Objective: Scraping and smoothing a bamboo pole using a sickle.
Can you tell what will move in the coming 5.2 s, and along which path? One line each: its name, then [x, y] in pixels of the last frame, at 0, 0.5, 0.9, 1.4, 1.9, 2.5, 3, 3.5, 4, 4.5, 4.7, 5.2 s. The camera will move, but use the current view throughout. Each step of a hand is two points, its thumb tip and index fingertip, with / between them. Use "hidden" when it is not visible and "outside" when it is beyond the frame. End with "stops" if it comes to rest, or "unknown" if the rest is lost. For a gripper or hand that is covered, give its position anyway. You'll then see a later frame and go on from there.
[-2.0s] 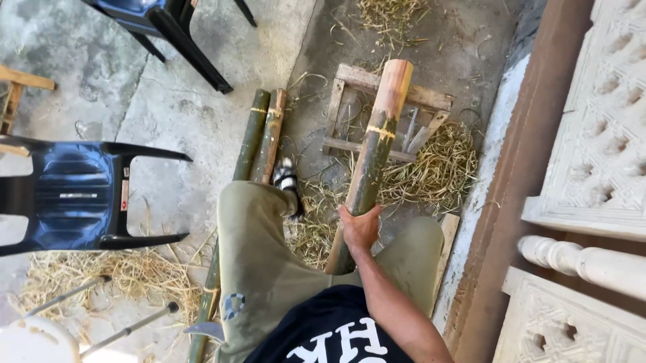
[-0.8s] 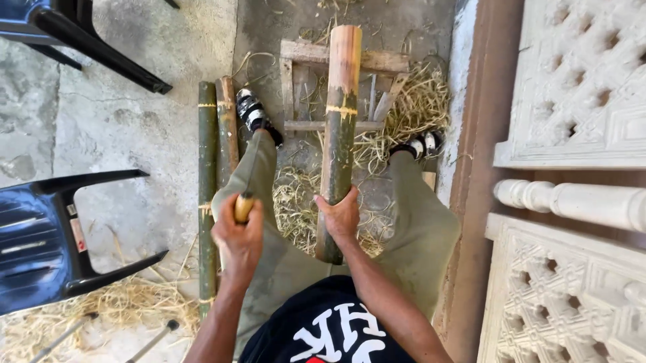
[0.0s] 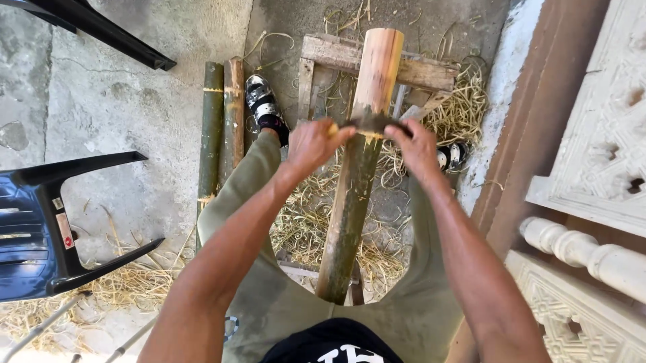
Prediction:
curved sickle with wooden handle: [365, 123] [380, 84] [372, 125] [355, 199] [378, 81] [353, 214] [374, 116] [381, 109] [362, 214] [373, 123] [383, 88] [367, 157]
left hand: [353, 132]/[331, 139] [371, 88]/[348, 93] [363, 131]/[338, 138] [342, 204]/[322, 203] [364, 86]/[345, 91] [340, 220]/[323, 216] [356, 125]/[338, 122] [367, 117]/[349, 113] [349, 225]/[333, 216] [363, 128]/[345, 123] [369, 93]/[351, 87] [355, 166]/[338, 161]
right hand: [389, 131]/[393, 132] [399, 91]/[414, 103] [388, 133]/[401, 140] [374, 206]/[381, 206] [393, 86]/[409, 93] [369, 219]/[383, 225] [390, 121]/[399, 127] [396, 118]/[403, 125] [383, 221]/[381, 226] [391, 126]/[399, 132] [393, 97]/[406, 104] [383, 164]/[394, 171]

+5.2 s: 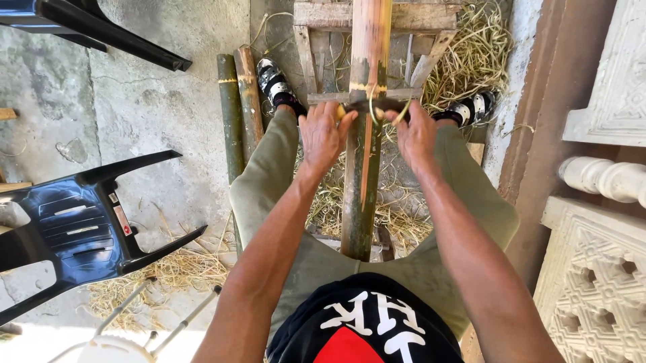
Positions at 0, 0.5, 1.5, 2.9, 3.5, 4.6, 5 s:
curved sickle with wooden handle: [367, 105] [356, 216] [369, 52] [365, 73] [349, 192] [362, 130] [350, 178]
left hand: [355, 114]/[338, 112] [345, 224]/[331, 213] [355, 57]/[338, 64] [351, 79]/[337, 85] [333, 200]/[323, 188] [346, 131]/[334, 134] [334, 180]/[325, 174]
right hand: [386, 109]/[400, 117] [423, 195]/[418, 191] [387, 60]/[399, 58] [378, 76]/[396, 74] [367, 206]/[379, 213] [377, 137]/[394, 144] [365, 191]/[380, 199]

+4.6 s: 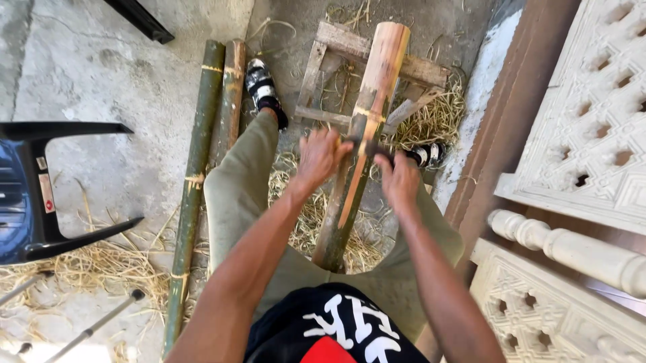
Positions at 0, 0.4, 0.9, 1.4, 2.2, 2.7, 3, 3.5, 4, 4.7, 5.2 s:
curved sickle with wooden handle: [365, 147] [344, 189] [379, 83] [350, 183] [393, 70] [390, 113] [377, 176] [353, 231] [402, 71] [384, 136] [372, 148]
left hand: [352, 144]/[338, 145] [331, 188]/[320, 180] [364, 81]/[351, 85] [335, 182]/[325, 181] [384, 76]/[365, 74] [382, 117]/[366, 111] [370, 181]/[358, 170] [350, 234]/[342, 220] [391, 76]/[375, 73] [376, 143]/[360, 141] [364, 148]/[352, 146]
right hand: [378, 156]/[389, 166] [357, 203]/[367, 213] [391, 91]/[407, 95] [361, 193]/[373, 203] [403, 77]/[411, 84] [398, 119]/[399, 126] [380, 178]/[383, 183] [361, 233]/[364, 238] [406, 77]/[408, 82] [390, 141]/[391, 144] [383, 156]/[384, 162]

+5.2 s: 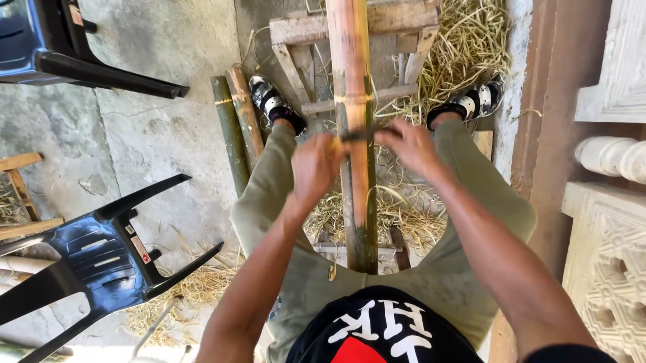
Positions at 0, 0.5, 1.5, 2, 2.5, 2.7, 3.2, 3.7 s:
curved sickle with wooden handle: [361, 135] [369, 156] [366, 200] [356, 100] [360, 205] [364, 254] [242, 302] [292, 295]
left hand: [344, 144]/[332, 145] [358, 167]/[343, 159] [354, 212]/[342, 204] [341, 116]/[327, 111] [347, 218]/[333, 209] [345, 265]/[333, 256] [266, 307]/[258, 296] [282, 333]/[278, 325]
right hand: [381, 137]/[388, 141] [385, 156]/[388, 157] [389, 199]/[387, 197] [373, 100]/[382, 100] [383, 203]/[389, 205] [384, 248]/[391, 243] [437, 329]/[445, 312] [444, 359]/[450, 361]

